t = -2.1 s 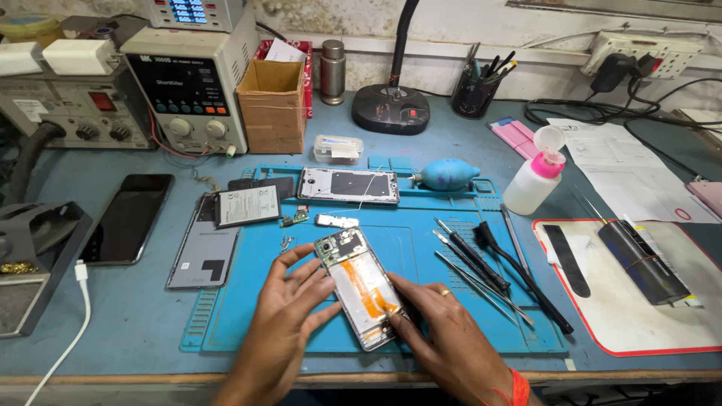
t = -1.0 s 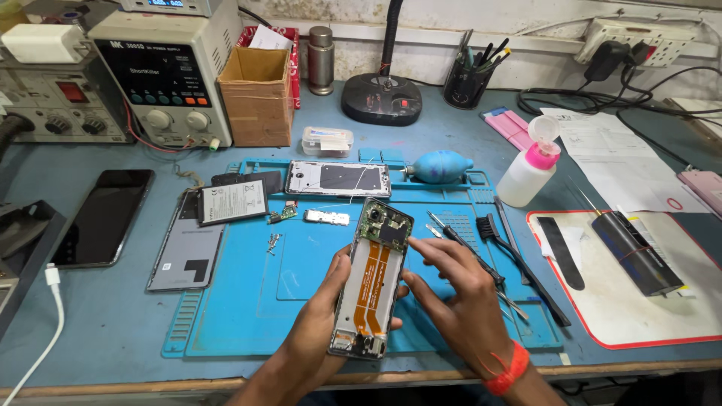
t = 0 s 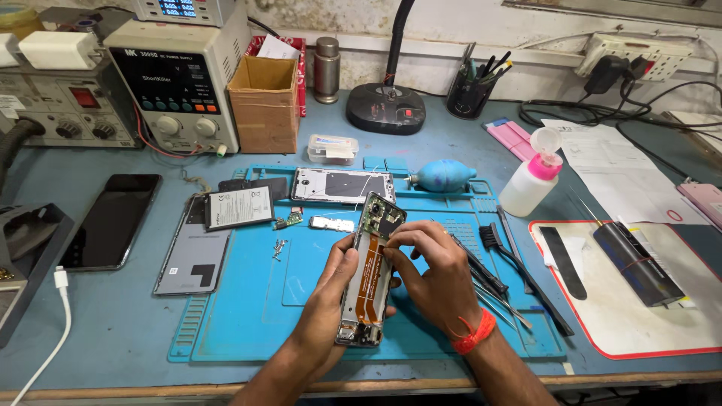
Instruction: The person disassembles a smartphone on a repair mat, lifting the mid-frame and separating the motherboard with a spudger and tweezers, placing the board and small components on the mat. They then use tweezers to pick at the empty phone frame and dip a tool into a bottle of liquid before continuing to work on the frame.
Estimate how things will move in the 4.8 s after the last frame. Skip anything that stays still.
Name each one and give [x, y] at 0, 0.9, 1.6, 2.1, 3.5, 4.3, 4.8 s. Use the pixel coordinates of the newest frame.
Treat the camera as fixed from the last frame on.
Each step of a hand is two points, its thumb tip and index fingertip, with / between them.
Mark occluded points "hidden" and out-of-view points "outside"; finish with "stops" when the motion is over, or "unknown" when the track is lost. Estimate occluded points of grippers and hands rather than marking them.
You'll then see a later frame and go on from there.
smartphone frame: [370, 273] [357, 264] [361, 265] [350, 262] [314, 251] [353, 261] [354, 265]
orange and black flex cable: [375, 282] [367, 277] [378, 289] [367, 287] [389, 238] hidden hidden
orange and black flex cable: [365, 279] [365, 279] [365, 279] [365, 279] [365, 279] [346, 270] [350, 272]
left hand: [349, 250]/[373, 237] [330, 243]/[355, 229] [335, 244]/[360, 229] [323, 243]/[343, 232] [284, 241]/[299, 223] [329, 242]/[349, 225] [330, 246]/[349, 230]
right hand: [389, 255]/[394, 243] [398, 254]/[404, 248] [370, 291]/[364, 277] [375, 282]/[383, 280] [389, 234]/[386, 222] [352, 232]/[345, 216] [358, 241]/[361, 232]

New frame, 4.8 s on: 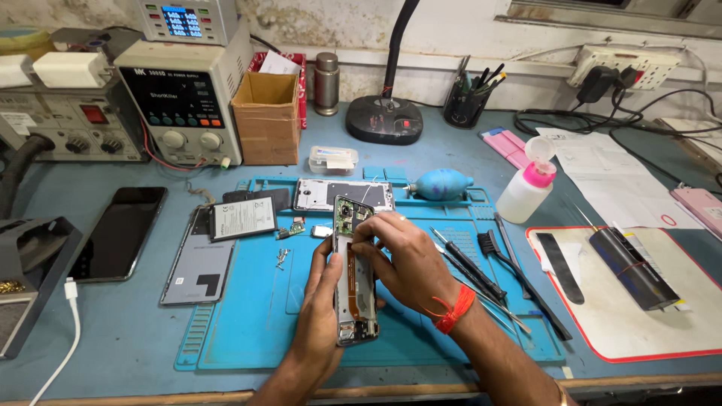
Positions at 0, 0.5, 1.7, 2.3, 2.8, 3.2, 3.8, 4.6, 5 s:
smartphone frame: [355, 273] [342, 269] [346, 267] [331, 264] [336, 264] [357, 270] [384, 296] [403, 308] [406, 312]
orange and black flex cable: [352, 280] [344, 279] [379, 288] [374, 220] [359, 226] [361, 227] stops
left hand: [332, 255]/[350, 239] [313, 250]/[338, 238] [320, 253]/[337, 231] [304, 249]/[322, 229] [308, 248]/[327, 229] [320, 254]/[357, 236] [347, 272]/[386, 257] [374, 281]/[406, 261] [379, 284]/[413, 265]
right hand: [359, 249]/[362, 240] [370, 276]/[360, 258] [383, 287]/[381, 286] [378, 226]/[371, 217] [371, 227]/[380, 217] [409, 275]/[410, 269] [430, 295]/[430, 284] [435, 293]/[447, 243] [439, 288]/[441, 246]

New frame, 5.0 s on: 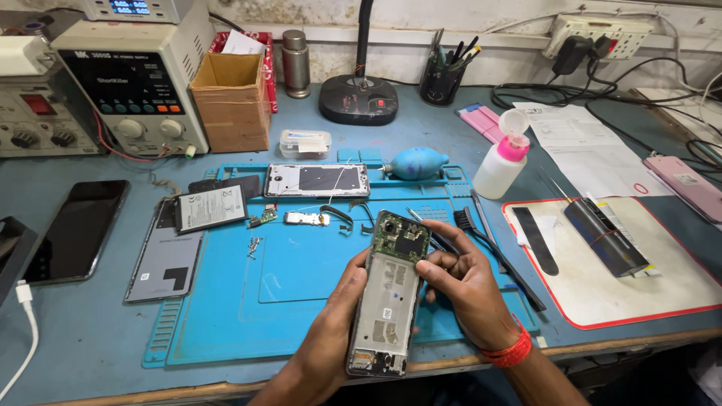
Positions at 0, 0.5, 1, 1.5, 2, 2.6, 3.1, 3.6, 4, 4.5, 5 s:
smartphone frame: [388, 293] [410, 301] [401, 324] [403, 323] [394, 330] stops
metal tweezers: [460, 274] [460, 274] [460, 274] [460, 274] [465, 263] [455, 260] [471, 281] [469, 308] [468, 290] [466, 297] [453, 311]
left hand: [359, 267]/[393, 246] [379, 319]/[395, 280] [381, 345]/[391, 333] [383, 356]/[390, 340] [372, 356]/[378, 343] [371, 370]/[383, 357] [375, 373]/[388, 356] stops
right hand: [420, 267]/[421, 226] [427, 262]/[428, 228] [424, 274]/[424, 253] [437, 261]/[444, 253] [445, 251]/[450, 247] [455, 251]/[463, 225] [468, 281]/[459, 266] [467, 314]/[454, 300] [470, 297]/[485, 272] [464, 304]/[474, 288] [459, 323]/[454, 309]

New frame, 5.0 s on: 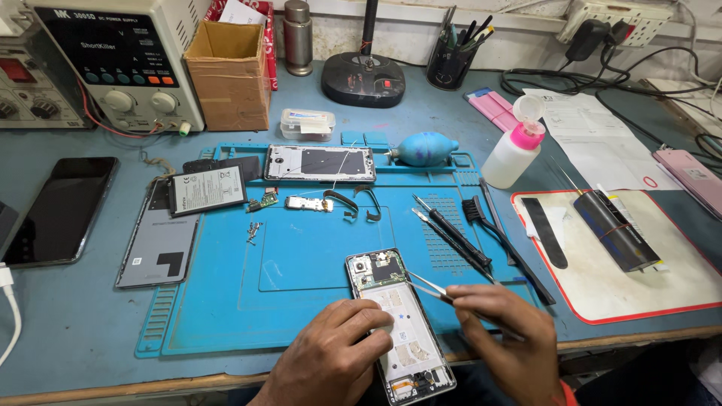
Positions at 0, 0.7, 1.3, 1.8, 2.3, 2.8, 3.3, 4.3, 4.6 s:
metal tweezers: [457, 302] [442, 310] [464, 305] [465, 304] [465, 304] [465, 301] [443, 314] [469, 312] [473, 279]
left hand: [375, 360]/[385, 344] [374, 356]/[381, 341] [376, 360]/[381, 346] [376, 361]/[381, 347] [375, 362]/[382, 346] [375, 361]/[381, 346] [375, 351]/[381, 334] [364, 349]/[370, 341] [369, 368]/[372, 355]
right hand: [461, 314]/[457, 300] [453, 335]/[441, 319] [465, 315]/[460, 296] [465, 313]/[458, 297] [463, 311]/[455, 295] [463, 309]/[455, 294] [451, 337]/[444, 323] [469, 316]/[500, 290] [466, 287]/[475, 263]

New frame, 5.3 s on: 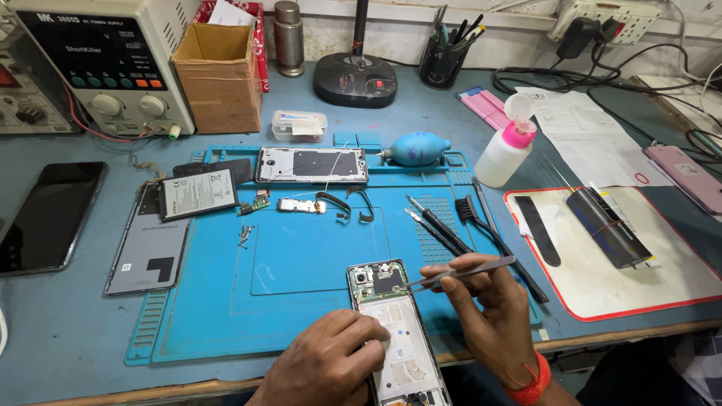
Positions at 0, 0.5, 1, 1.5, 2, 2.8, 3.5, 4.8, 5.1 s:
metal tweezers: [460, 273] [465, 313] [468, 326] [466, 333] [464, 333] [497, 261] [436, 267] [412, 267] [413, 268]
left hand: [366, 372]/[371, 359] [359, 367]/[373, 349] [373, 365]/[360, 354] [379, 361]/[358, 348] [373, 366]/[359, 352] [362, 374]/[370, 359] outside/[375, 367] [378, 385]/[371, 352] [372, 385]/[365, 349]
right hand: [448, 282]/[453, 265] [448, 314]/[452, 302] [444, 323]/[449, 312] [442, 324]/[444, 315] [441, 325]/[442, 317] [497, 260]/[474, 258] [412, 303]/[407, 259] [397, 286]/[385, 259] [395, 286]/[385, 260]

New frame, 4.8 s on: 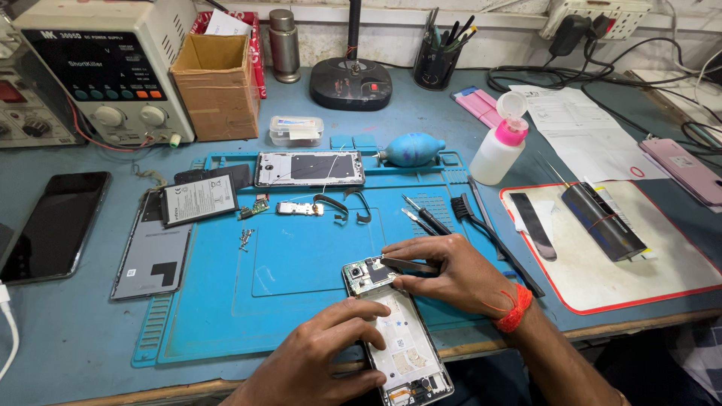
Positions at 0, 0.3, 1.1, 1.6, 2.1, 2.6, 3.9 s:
metal tweezers: [412, 266] [413, 266] [417, 263] [432, 251] [436, 250] [437, 257] [443, 254]
green phone motherboard: [371, 274] [370, 274] [372, 269] [382, 258] [374, 263] [375, 265] [381, 256]
left hand: [381, 383]/[373, 350] [374, 383]/[366, 348] [359, 321]/[347, 295] [364, 278]/[362, 255] [349, 254]/[354, 250] [345, 255]/[352, 255] [365, 280]/[361, 238]
right hand: [397, 285]/[385, 259] [395, 285]/[385, 260] [400, 284]/[390, 257] [403, 270]/[397, 250] [407, 276]/[401, 229] [403, 289]/[396, 240] [410, 278]/[405, 235]

